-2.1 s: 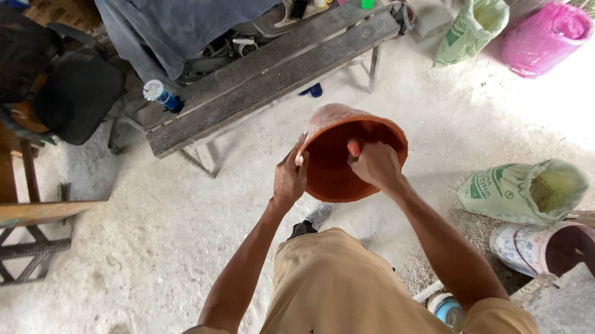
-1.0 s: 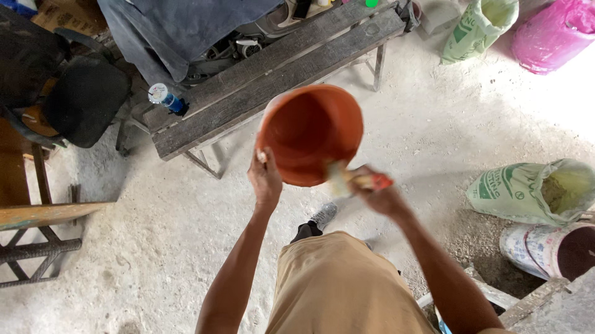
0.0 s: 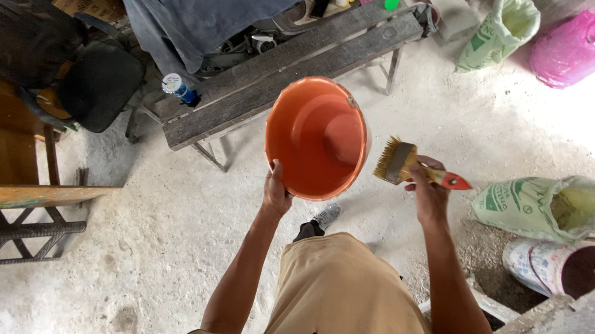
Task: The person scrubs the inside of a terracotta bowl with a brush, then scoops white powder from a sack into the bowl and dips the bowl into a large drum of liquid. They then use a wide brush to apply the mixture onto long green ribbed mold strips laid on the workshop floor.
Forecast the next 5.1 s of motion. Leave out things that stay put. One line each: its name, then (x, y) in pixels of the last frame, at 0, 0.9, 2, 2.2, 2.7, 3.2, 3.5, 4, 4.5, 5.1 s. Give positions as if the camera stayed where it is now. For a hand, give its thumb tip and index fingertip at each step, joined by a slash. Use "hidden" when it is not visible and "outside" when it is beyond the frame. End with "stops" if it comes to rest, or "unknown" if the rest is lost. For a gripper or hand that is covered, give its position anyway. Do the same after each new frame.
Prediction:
orange plastic bucket: (317, 139) (319, 192) (136, 289) (134, 328) outside outside outside outside outside outside
wide paintbrush with red-tipped handle: (414, 168) (386, 203) (159, 221) (136, 256) outside outside outside outside outside outside
left hand: (277, 160)/(288, 158) (296, 230)/(285, 212) (144, 332)/(155, 326) outside outside outside outside outside outside outside
right hand: (415, 165)/(418, 158) (374, 200)/(374, 193) (157, 227)/(160, 217) (137, 260)/(137, 254) outside outside outside outside outside outside

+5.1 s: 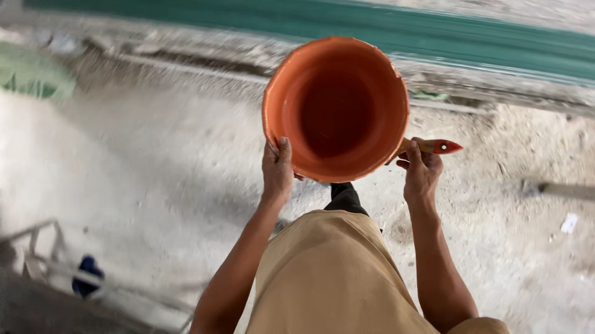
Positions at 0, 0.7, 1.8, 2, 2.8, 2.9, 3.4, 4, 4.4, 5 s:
orange plastic bucket: (336, 109) (176, 222) (125, 228) (108, 213) (13, 188) (16, 183) (9, 180) (31, 205) (33, 188) outside
wide paintbrush with red-tipped handle: (411, 147) (232, 168) (108, 123) (107, 109) outside outside (23, 187) (7, 59) (10, 33) (0, 138)
left hand: (282, 138)/(289, 134) (174, 270)/(187, 258) (137, 261)/(147, 254) (118, 245)/(129, 239) (22, 218)/(45, 219) (26, 214)/(47, 218) (26, 214)/(15, 227) (34, 239)/(59, 233) (36, 222)/(61, 216) outside
right hand: (413, 143)/(411, 141) (239, 157)/(242, 152) (136, 96)/(135, 105) (134, 80)/(133, 91) (14, 95)/(11, 98) (4, 113)/(9, 116) (49, 185)/(48, 193) (30, 37)/(33, 42) (34, 9)/(38, 13) (31, 143)/(24, 139)

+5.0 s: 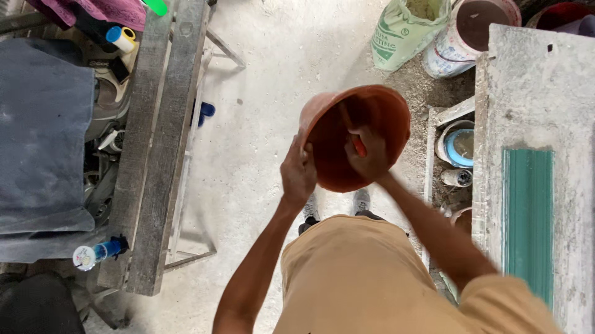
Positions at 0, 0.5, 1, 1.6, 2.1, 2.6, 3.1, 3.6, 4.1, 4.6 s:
orange plastic bucket: (353, 136) (342, 118) (352, 82) (400, 28) (489, 34) (514, 89) (491, 93) (502, 109) (498, 55) outside
wide paintbrush with red-tipped handle: (353, 135) (326, 138) (346, 125) (465, 74) (532, 146) outside outside outside hidden hidden
left hand: (312, 149)/(305, 132) (299, 121)/(294, 104) (316, 92)/(315, 69) (365, 8)/(355, 26) outside/(458, 5) (512, 42)/(504, 50) (498, 42)/(488, 54) (506, 59)/(486, 69) (479, 20)/(469, 34) outside
right hand: (348, 141)/(350, 133) (324, 143)/(323, 132) (360, 128)/(358, 127) (473, 97)/(468, 97) (504, 176)/(511, 176) outside outside outside (548, 169)/(535, 169) (537, 45)/(525, 55)

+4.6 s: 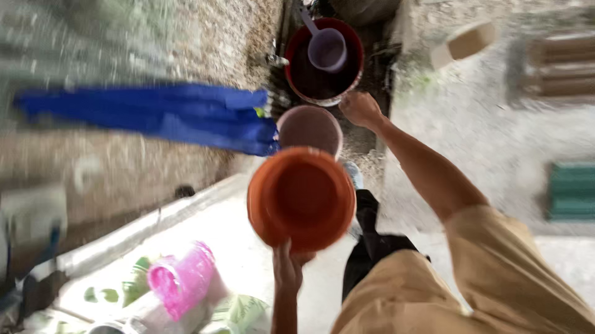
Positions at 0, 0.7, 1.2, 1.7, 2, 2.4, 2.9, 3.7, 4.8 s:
orange plastic bucket: (301, 199) (310, 217) (311, 196) (312, 175) (307, 159) (306, 142) (303, 151) (304, 177) (303, 192)
purple plastic water dipper: (326, 48) (319, 58) (319, 60) (312, 73) (309, 69) (309, 81) (309, 113) (311, 121) (311, 62)
left hand: (286, 241)/(290, 234) (294, 237)/(296, 232) (295, 218)/(295, 217) (300, 200)/(300, 198) (299, 188)/(301, 185) (302, 166)/(303, 163) (301, 180)/(300, 174) (312, 202)/(311, 196) (306, 217)/(305, 212)
right hand: (339, 101)/(347, 108) (333, 39)/(332, 38) (335, 88)/(338, 76) (323, 84)/(334, 89) (324, 81)/(334, 87) (331, 101)/(340, 95) (329, 132)/(337, 123) (329, 151)/(335, 140) (292, 160)/(298, 153)

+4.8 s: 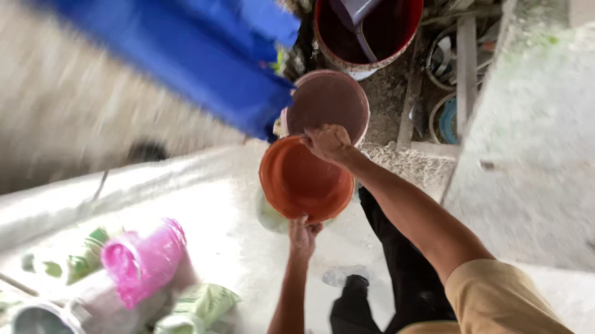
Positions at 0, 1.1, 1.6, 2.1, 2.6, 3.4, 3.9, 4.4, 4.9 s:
orange plastic bucket: (307, 179) (233, 296) (202, 286) (216, 290) (247, 279) (316, 181) (319, 174) (286, 220) (231, 295)
left hand: (305, 209)/(303, 203) (252, 312)/(251, 312) (228, 294)/(226, 294) (229, 300)/(229, 304) (224, 274)/(212, 262) (271, 182)/(264, 171) (273, 178)/(264, 166) (250, 236)/(240, 226) (230, 314)/(220, 307)
right hand: (300, 137)/(307, 131) (241, 249)/(250, 240) (209, 256)/(216, 246) (243, 249)/(250, 235) (294, 232)/(294, 208) (357, 156)/(347, 140) (362, 147)/(350, 129) (325, 180)/(325, 160) (250, 234)/(255, 223)

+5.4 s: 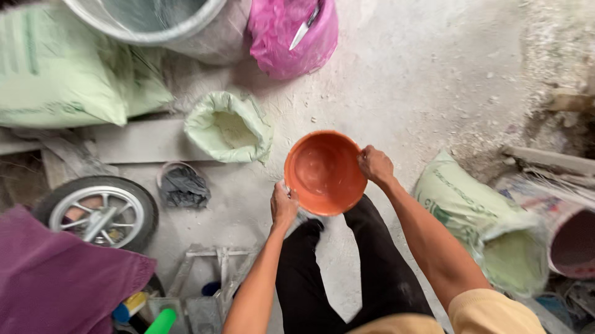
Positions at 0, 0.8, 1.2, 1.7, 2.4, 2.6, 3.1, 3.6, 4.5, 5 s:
orange plastic bucket: (325, 173) (306, 118) stops
light green powder sack with rolled rim: (229, 128) (229, 128) (227, 144) (230, 154) (236, 144) (238, 144) (250, 140) (245, 143) (256, 141) (255, 135)
left hand: (295, 189)/(285, 180) (251, 172)/(251, 166) (202, 132)/(201, 127) (221, 169)/(200, 172) (207, 156)/(209, 147) (207, 150)/(215, 140) (241, 162)/(223, 164) (210, 153)/(224, 144) (252, 151)/(225, 133) (234, 133)/(202, 137)
right hand: (356, 151)/(362, 151) (283, 115)/(289, 96) (209, 147)/(210, 138) (271, 157)/(275, 151) (282, 131)/(284, 127) (232, 129)/(232, 117) (264, 131)/(284, 115) (265, 139)/(274, 131) (256, 159)/(254, 150) (266, 156)/(286, 150)

